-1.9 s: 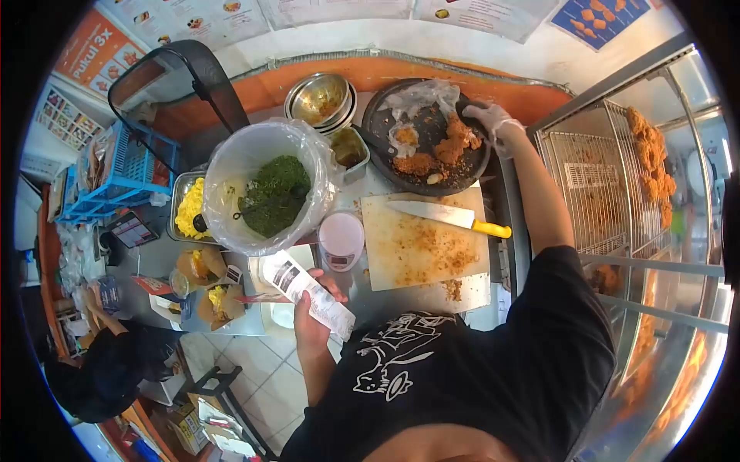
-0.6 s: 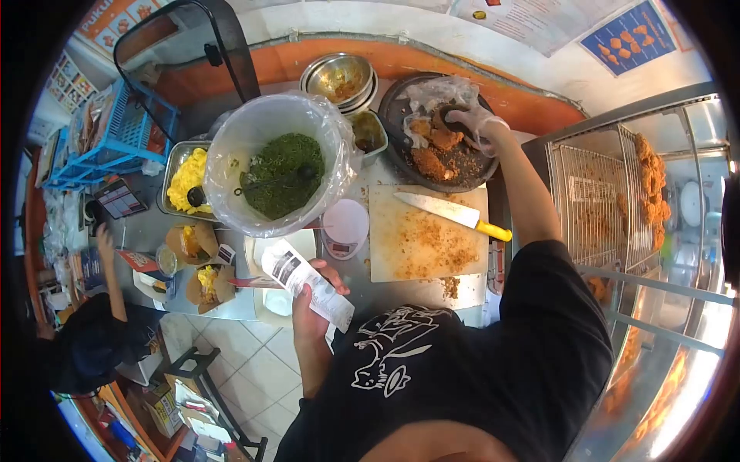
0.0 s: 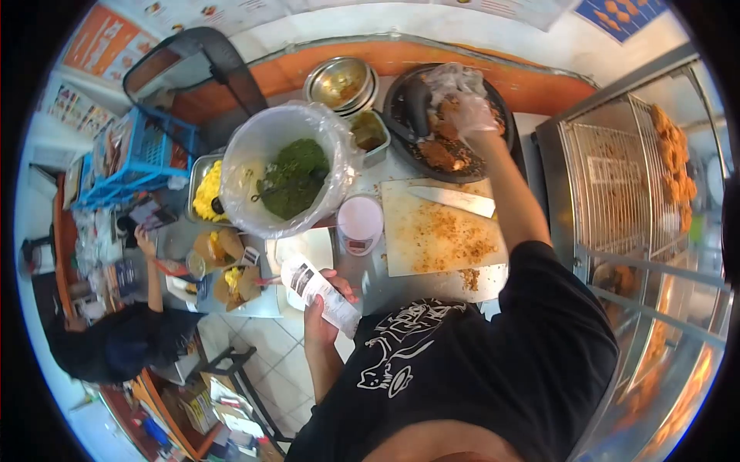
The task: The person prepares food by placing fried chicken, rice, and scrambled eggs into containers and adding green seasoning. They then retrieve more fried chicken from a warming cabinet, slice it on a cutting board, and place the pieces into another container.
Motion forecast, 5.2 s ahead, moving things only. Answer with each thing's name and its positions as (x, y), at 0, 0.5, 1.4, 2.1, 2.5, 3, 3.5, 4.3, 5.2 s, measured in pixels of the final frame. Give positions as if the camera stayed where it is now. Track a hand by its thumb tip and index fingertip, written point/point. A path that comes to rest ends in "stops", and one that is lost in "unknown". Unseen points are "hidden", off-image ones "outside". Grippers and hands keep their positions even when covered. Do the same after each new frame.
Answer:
long paper order receipt: (320, 293) (328, 348) (295, 323) (301, 355) (293, 330) (286, 300) (235, 330) (165, 318) (154, 301)
fried chicken piece: (446, 127) (455, 118) (309, 252) stops
fried chicken piece: (480, 121) (480, 121) (480, 121) (478, 112) (496, 129) (376, 305) (313, 290) (322, 295) (322, 295)
small black scoop: (217, 204) (217, 204) (217, 204) (217, 204) (217, 204) (217, 204) (217, 204) (229, 204) (225, 174)
left hand: (316, 297)/(333, 272) (302, 348)/(318, 323) (294, 316)/(291, 313) (290, 345)/(288, 340) (299, 330)/(294, 314) (303, 307)/(301, 288) (244, 333)/(248, 324) (159, 319)/(172, 306) (151, 304)/(165, 293)
right hand: (445, 113)/(449, 96) (449, 125)/(448, 114) (314, 268)/(301, 241) (471, 115)/(485, 109) (500, 113)/(493, 111) (392, 299)/(366, 274) (303, 300)/(309, 281) (228, 212)/(222, 188) (228, 187)/(222, 179)

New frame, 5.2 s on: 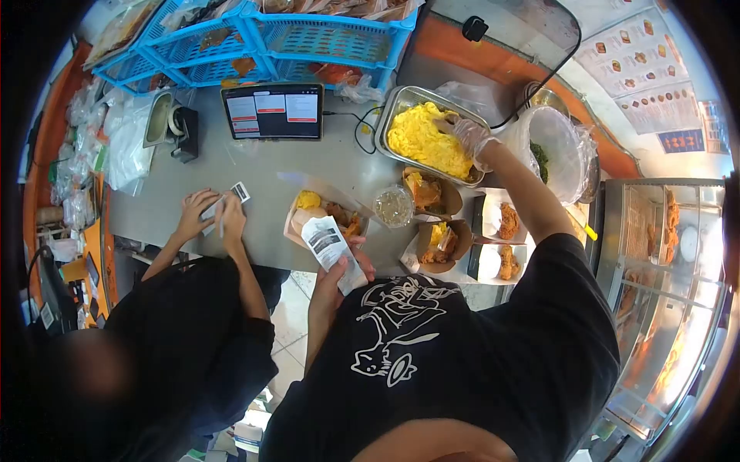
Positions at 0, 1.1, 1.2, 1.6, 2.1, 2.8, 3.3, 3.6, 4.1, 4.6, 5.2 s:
long paper order receipt: (334, 252) (465, 286) (472, 289) (473, 291) (395, 273) (337, 262) (388, 265) (442, 294) (496, 325) (497, 331) (446, 283)
small black scoop: (451, 120) (555, 263) (530, 269) (518, 251) (468, 118) (474, 136) (484, 121) (528, 174) (496, 196) (512, 199) (435, 127)
left hand: (343, 257)/(360, 240) (473, 298)/(479, 293) (479, 301)/(484, 295) (481, 303)/(483, 294) (412, 289)/(417, 272) (357, 276)/(369, 257) (408, 281)/(416, 263) (458, 303)/(462, 283) (509, 328)/(504, 307) (511, 331)/(505, 310) (452, 285)/(460, 265)
right hand: (453, 136)/(438, 122) (545, 271)/(562, 255) (526, 271)/(542, 262) (523, 261)/(535, 252) (476, 128)/(475, 116) (468, 138)/(475, 130) (488, 125)/(487, 118) (556, 194)/(539, 169) (519, 223)/(514, 210) (532, 225)/(529, 223) (494, 149)/(481, 131)

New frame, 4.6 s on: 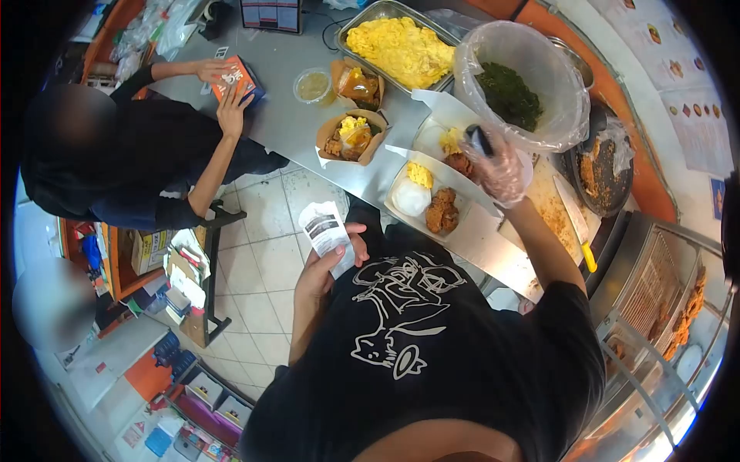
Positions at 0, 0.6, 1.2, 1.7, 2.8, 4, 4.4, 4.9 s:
long paper order receipt: (328, 237) (288, 139) (300, 98) (322, 109) (387, 238) (399, 268) (390, 270) (364, 258)
small black scoop: (479, 140) (398, 35) stops
long black spoon: hidden hidden (513, 122) (526, 94) (553, 155) (521, 204) (471, 213) (540, 186)
left hand: (343, 247)/(363, 226) (283, 137)/(322, 137) (297, 103)/(333, 107) (324, 118)/(356, 120) (402, 244)/(411, 226) (415, 276)/(420, 255) (403, 274)/(413, 256) (337, 247)/(384, 232)
right hand: (476, 161)/(457, 142) (412, 32)/(402, 15) (506, 112)/(503, 113) (529, 96)/(529, 96) (561, 154)/(542, 152) (530, 222)/(514, 214) (475, 231)/(473, 221) (535, 217)/(538, 197)

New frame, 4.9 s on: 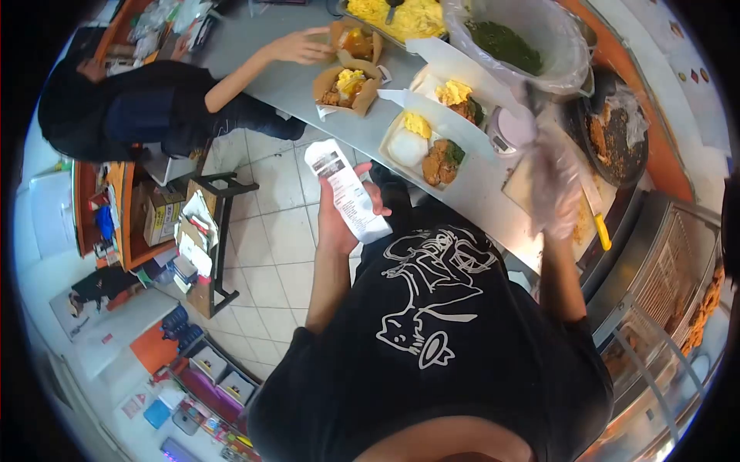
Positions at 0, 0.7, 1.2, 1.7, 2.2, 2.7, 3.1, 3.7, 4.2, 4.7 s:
long paper order receipt: (347, 191) (300, 121) (310, 89) (273, 75) (199, 54) (221, 128) (256, 212) (241, 199) hidden hidden
red sauce packet: hidden hidden hidden hidden hidden hidden hidden hidden outside (298, 12)
left hand: (318, 176)/(369, 165) (250, 95)/(355, 66) (254, 58)/(368, 23) (219, 56)/(324, 10) (183, 48)/(221, 20) (213, 116)/(228, 115) (253, 198)/(262, 202) (233, 191)/(243, 190) (228, 175)/(236, 179) (237, 125)/(243, 131)
right hand: (534, 150)/(534, 129) (546, 161)/(543, 155) (548, 166)/(544, 159) (550, 151)/(545, 142) outside outside outside outside outside outside

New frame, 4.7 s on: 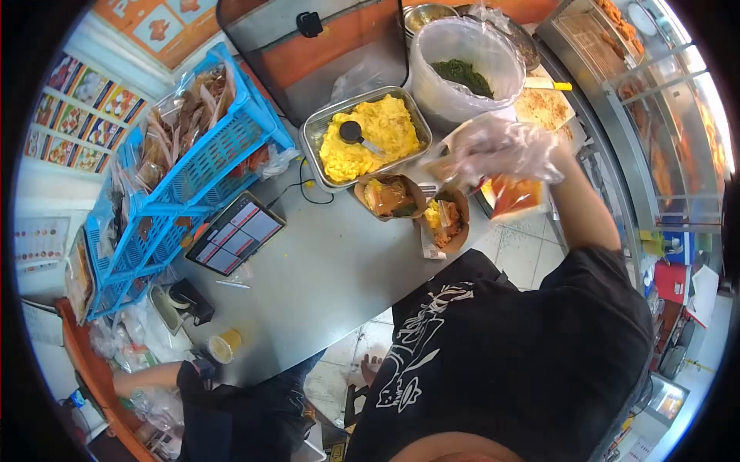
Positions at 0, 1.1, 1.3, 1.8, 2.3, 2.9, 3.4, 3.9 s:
long paper order receipt: hidden (539, 346) (554, 340) (565, 405) (554, 364) (554, 328) (486, 241) (496, 218)
red sauce packet: (516, 196) (512, 180) stops
left hand: (357, 356)/(363, 352) (518, 366)/(521, 307) (547, 368)/(561, 310) (555, 436)/(568, 398) (536, 421)/(558, 357) (552, 356)/(545, 296) (483, 235)/(467, 238) (489, 224)/(481, 220)
right hand: (459, 175)/(459, 178) (516, 158)/(508, 152) (524, 159)/(510, 157) (513, 155)/(506, 151) (527, 161)/(522, 158) (528, 164)/(527, 159) (522, 212)/(523, 208) (516, 213)/(513, 209)

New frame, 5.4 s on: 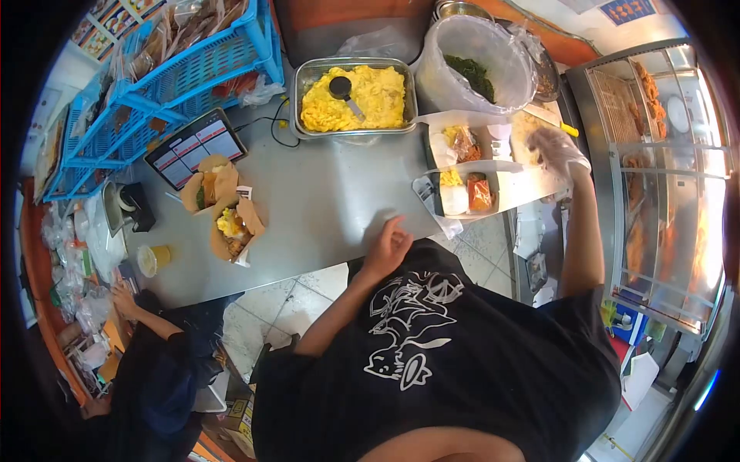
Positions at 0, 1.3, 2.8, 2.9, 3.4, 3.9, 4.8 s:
short paper order receipt: hidden hidden (697, 330) (697, 331) (699, 322) (679, 344) (668, 368)
left hand: (411, 238)/(404, 220) (285, 267)/(280, 261) (695, 330)/(699, 331) (692, 327)/(697, 332) (694, 319)/(694, 322) (683, 350)/(686, 342) (671, 375)/(676, 365)
right hand: (532, 140)/(529, 146) (420, 196)/(415, 185) (594, 342)/(592, 339) (597, 340)/(595, 337) (603, 331)/(601, 327) (623, 351)/(622, 344) (633, 387)/(636, 383)

